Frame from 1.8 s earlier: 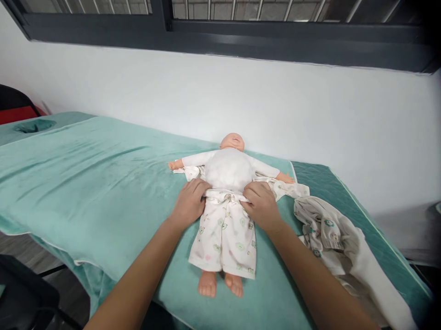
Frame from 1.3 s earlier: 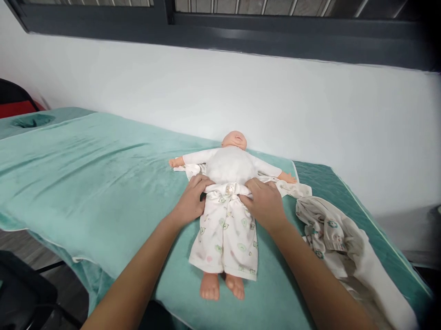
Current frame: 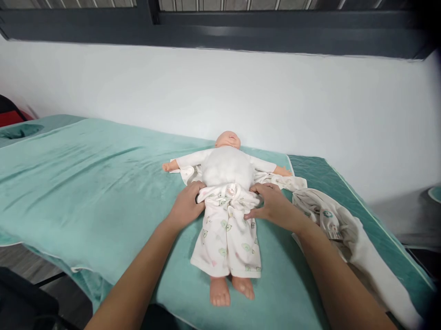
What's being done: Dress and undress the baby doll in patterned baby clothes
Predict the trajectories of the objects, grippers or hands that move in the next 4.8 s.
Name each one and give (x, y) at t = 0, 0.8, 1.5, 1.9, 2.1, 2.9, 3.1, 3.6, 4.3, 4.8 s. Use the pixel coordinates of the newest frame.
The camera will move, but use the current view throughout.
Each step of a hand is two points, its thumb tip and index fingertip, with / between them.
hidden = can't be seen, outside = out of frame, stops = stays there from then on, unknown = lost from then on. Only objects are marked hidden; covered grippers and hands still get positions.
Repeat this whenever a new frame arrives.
pastel-print baby pants: (227, 229) (227, 214) (226, 224) (228, 227) (227, 231) hidden hidden hidden hidden (162, 226)
left hand: (204, 200)/(206, 194) (206, 199)/(208, 197) (204, 231)/(209, 204) (211, 249)/(212, 213) (219, 282)/(212, 227) unknown
right hand: (244, 214)/(251, 198) (248, 196)/(248, 194) (235, 280)/(242, 224) (234, 265)/(244, 225) (233, 263)/(244, 228) unknown

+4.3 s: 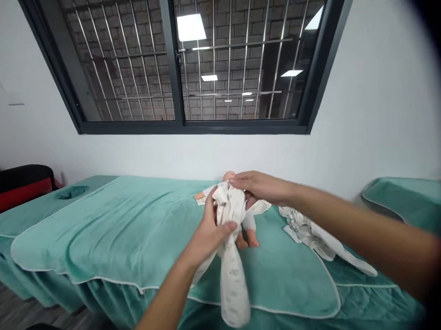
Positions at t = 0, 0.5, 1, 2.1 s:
baby doll in white: (247, 213) (247, 213) (231, 185) (171, 179)
pastel-print baby pants: (229, 234) (214, 230) (207, 218) (207, 218)
left hand: (238, 218)/(227, 192) (210, 205)/(207, 202) (231, 195)/(231, 199) (168, 191)/(174, 200)
right hand: (229, 184)/(231, 194) (231, 202)/(229, 198) (235, 175)/(243, 175) (196, 179)/(199, 185)

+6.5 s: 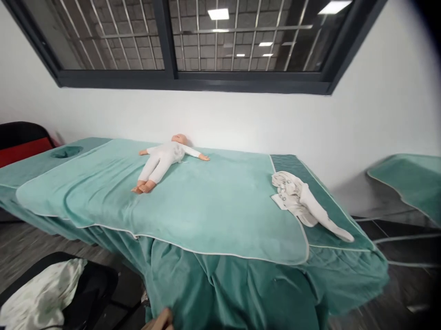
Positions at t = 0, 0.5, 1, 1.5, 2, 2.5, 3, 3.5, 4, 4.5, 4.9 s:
teal-print baby shirt: (314, 209) (314, 209) (314, 209) (311, 211) (238, 182) (228, 189) (225, 179) stops
teal-print baby pants: (286, 188) (286, 188) (286, 188) (284, 184) (219, 168) (219, 175) (227, 187) (243, 189) (248, 193) (253, 196) (246, 197)

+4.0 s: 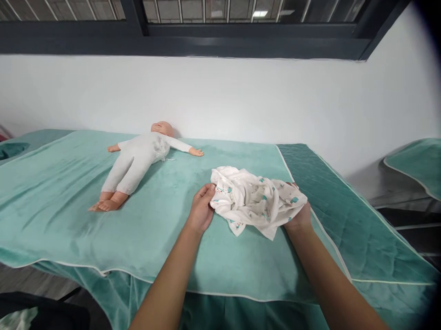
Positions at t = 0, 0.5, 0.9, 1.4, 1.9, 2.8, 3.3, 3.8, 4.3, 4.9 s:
teal-print baby shirt: (227, 186) (228, 186) (228, 184) (234, 183) (232, 192) (232, 192) (230, 194) (218, 210) (257, 220) (244, 235)
teal-print baby pants: (260, 204) (266, 207) (259, 213) (243, 213) (309, 212) (314, 199) (312, 195) (324, 206) stops
left hand: (215, 187)/(218, 189) (214, 186)/(217, 190) (213, 186)/(216, 189) (213, 185)/(217, 188) (209, 185)/(210, 181) (203, 181)/(210, 176) (216, 177)/(218, 178) (227, 177)/(214, 183) (181, 140)/(206, 126) (181, 226)/(182, 224)

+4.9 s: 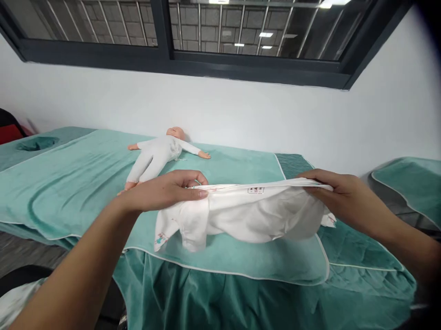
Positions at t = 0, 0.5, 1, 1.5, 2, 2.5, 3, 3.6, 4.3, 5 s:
teal-print baby shirt: (245, 213) (241, 201) (237, 207) (235, 194) (234, 185) stops
left hand: (207, 193)/(204, 197) (210, 167)/(207, 166) (231, 182)/(229, 177) (229, 172)/(226, 163) (229, 166)/(225, 158) (229, 165)/(225, 157) (228, 167)/(223, 161) stops
right hand: (304, 184)/(294, 183) (263, 172)/(260, 171) (240, 184)/(244, 179) (237, 175)/(244, 166) (237, 169)/(245, 159) (240, 168)/(245, 159) (239, 171)/(243, 165) unknown

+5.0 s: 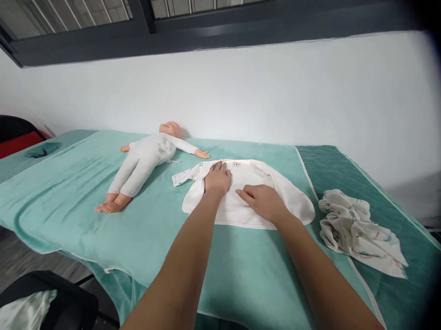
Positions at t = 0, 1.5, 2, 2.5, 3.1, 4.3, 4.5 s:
right hand: (240, 190)/(248, 201) (289, 181)/(289, 185) (279, 184)/(265, 182) (286, 193)/(290, 189) (290, 179)/(282, 174) (239, 182)/(238, 184) (249, 176)/(248, 178)

